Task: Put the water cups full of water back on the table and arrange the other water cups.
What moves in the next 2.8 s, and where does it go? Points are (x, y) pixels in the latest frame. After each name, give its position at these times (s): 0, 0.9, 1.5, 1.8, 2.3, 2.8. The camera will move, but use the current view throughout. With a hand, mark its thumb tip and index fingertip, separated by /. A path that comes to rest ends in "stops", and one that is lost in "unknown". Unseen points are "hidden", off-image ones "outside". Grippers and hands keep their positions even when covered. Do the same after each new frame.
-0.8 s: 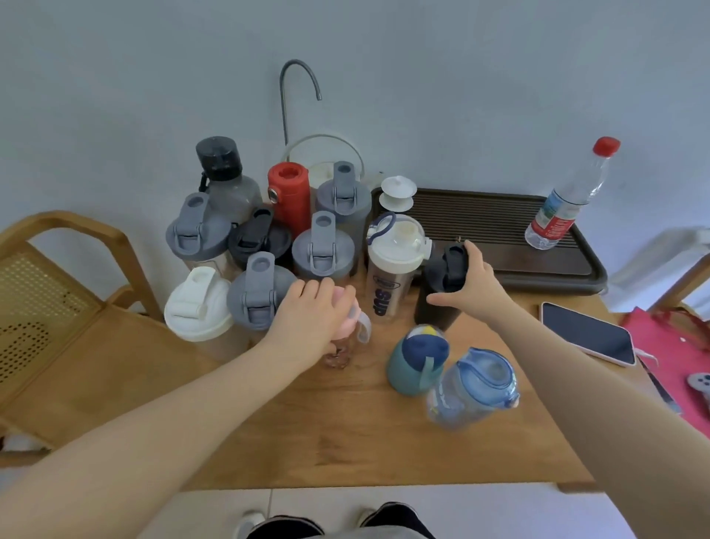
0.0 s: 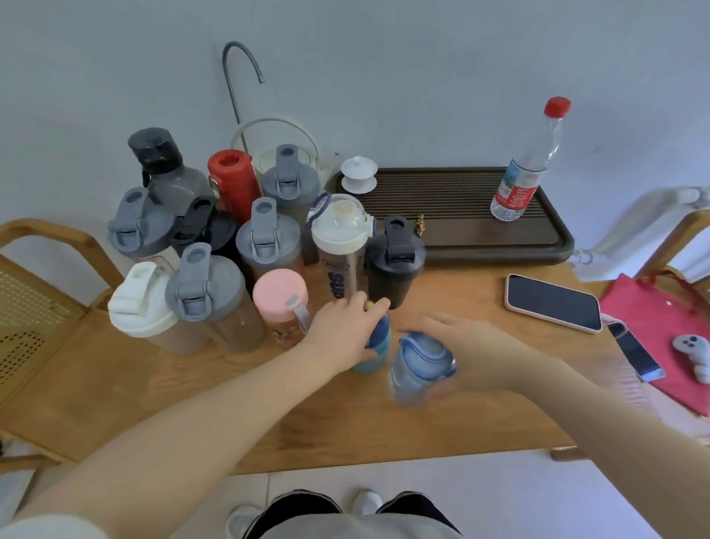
teal bottle with navy lid: (374, 341) (362, 326) (402, 337) (395, 323) (398, 313) (395, 310)
clear bottle with light blue lid: (419, 366) (384, 390) (360, 332) (354, 313) (348, 311) (347, 301)
left hand: (378, 345)/(390, 292) (396, 423)/(398, 348) (377, 342)/(354, 296) (362, 321)/(337, 274) (330, 351)/(337, 278) (328, 334)/(332, 274)
right hand: (419, 392)/(396, 325) (373, 332)/(349, 302) (405, 344)/(385, 298) (393, 324)/(386, 277) (378, 347)/(421, 288) (380, 341)/(421, 289)

